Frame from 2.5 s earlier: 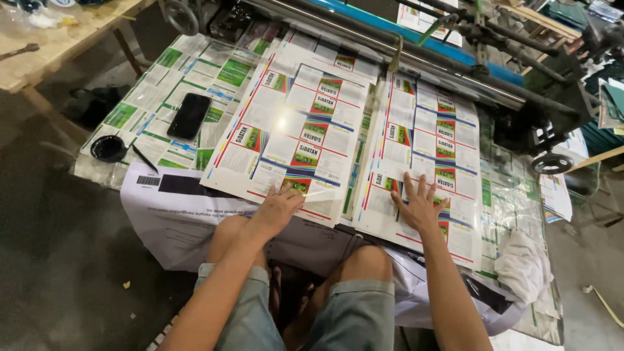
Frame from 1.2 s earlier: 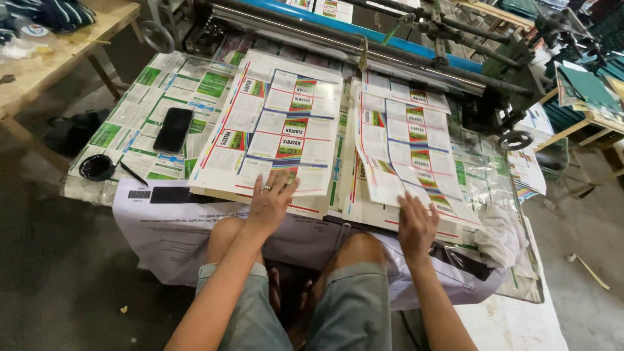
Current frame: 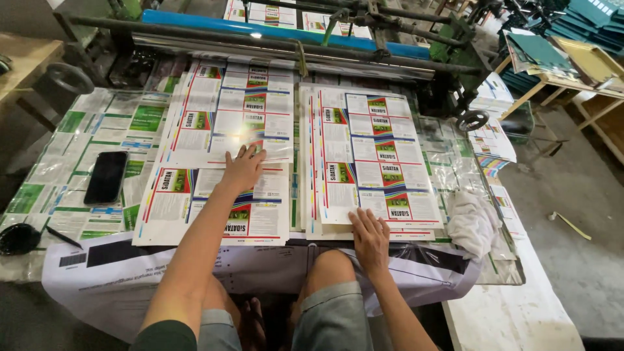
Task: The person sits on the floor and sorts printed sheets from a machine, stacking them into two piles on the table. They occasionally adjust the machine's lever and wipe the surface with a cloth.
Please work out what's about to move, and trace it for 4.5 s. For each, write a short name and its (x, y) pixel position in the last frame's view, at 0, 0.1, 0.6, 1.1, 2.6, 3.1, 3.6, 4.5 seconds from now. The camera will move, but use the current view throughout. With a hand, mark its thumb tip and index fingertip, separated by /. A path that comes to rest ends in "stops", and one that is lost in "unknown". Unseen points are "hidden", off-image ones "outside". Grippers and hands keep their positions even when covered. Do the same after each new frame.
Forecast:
printed label sheet: (232, 115) (231, 113) (226, 94) (226, 94) hidden hidden hidden hidden
printed label sheet: (373, 156) (374, 156) (366, 162) (366, 149) (353, 107) (353, 107) hidden hidden
printed label sheet: (210, 205) (210, 205) (210, 205) (215, 175) (208, 177) (207, 173) (221, 153) (230, 110)
printed label sheet: hidden hidden hidden (373, 297) (373, 297) (355, 218) (368, 186) (361, 154)
left hand: (259, 165)/(263, 152) (260, 161)/(264, 148) (263, 221)/(261, 193) (257, 243)/(258, 219) (254, 230)/(257, 220) (251, 230)/(255, 214) (256, 198)/(259, 183) (262, 158)/(264, 142)
right hand: (354, 227)/(352, 212) (354, 226)/(352, 212) (358, 230)/(354, 214) (341, 223)/(349, 196) (348, 233)/(343, 209) (355, 229)/(350, 218) (349, 227)/(350, 215) (353, 226)/(351, 212)

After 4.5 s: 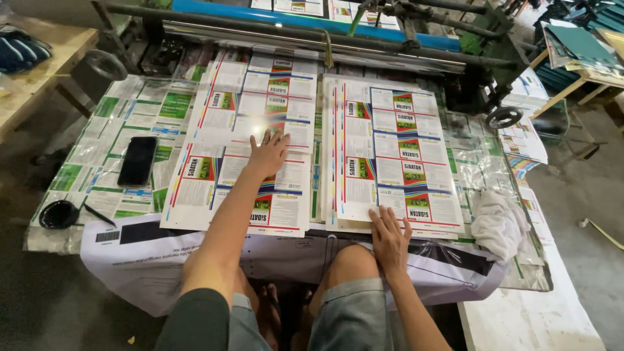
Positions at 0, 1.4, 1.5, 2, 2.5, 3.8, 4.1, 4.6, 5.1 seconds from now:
printed label sheet: (256, 102) (273, 61) hidden hidden hidden hidden hidden hidden hidden
printed label sheet: (395, 154) (390, 122) (389, 121) (399, 102) (399, 102) hidden hidden hidden hidden
printed label sheet: (239, 193) (250, 147) (251, 148) (252, 152) (243, 157) (257, 104) (262, 93) (266, 69) (266, 69)
printed label sheet: hidden (400, 203) (400, 203) (400, 203) (409, 177) (401, 158) (400, 154) (400, 154) (394, 143)
printed label sheet: hidden hidden hidden hidden hidden (243, 180) (243, 180) (243, 180) (239, 165)
left hand: (284, 151)/(287, 136) (274, 227)/(277, 215) (273, 227)/(277, 214) (279, 224)/(284, 209) (271, 219)/(276, 199) (285, 157)/(290, 146) (288, 149)/(292, 133) (287, 235)/(282, 205) (282, 228)/(283, 213)
right hand: (373, 225)/(372, 210) (367, 183)/(376, 159) (365, 179)/(376, 155) (366, 240)/(369, 206) (386, 213)/(383, 207) (376, 228)/(376, 211) (378, 227)/(377, 210) (381, 227)/(382, 209) (363, 215)/(375, 189)

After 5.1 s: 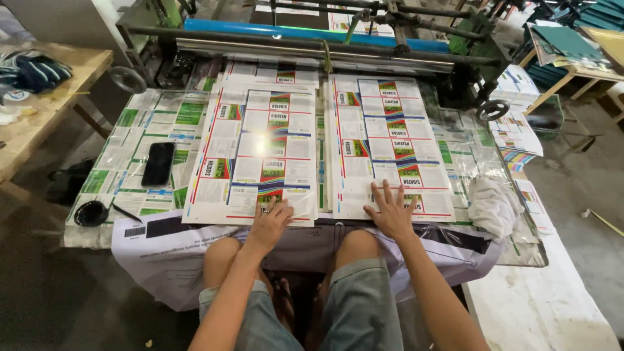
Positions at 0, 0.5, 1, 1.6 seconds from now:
printed label sheet: (387, 137) (377, 118) (375, 112) (381, 97)
printed label sheet: (255, 154) (247, 136) (246, 125) (270, 151)
right hand: (365, 208)/(374, 183) (361, 184)/(370, 160) (353, 173)/(365, 150) (365, 226)/(364, 197)

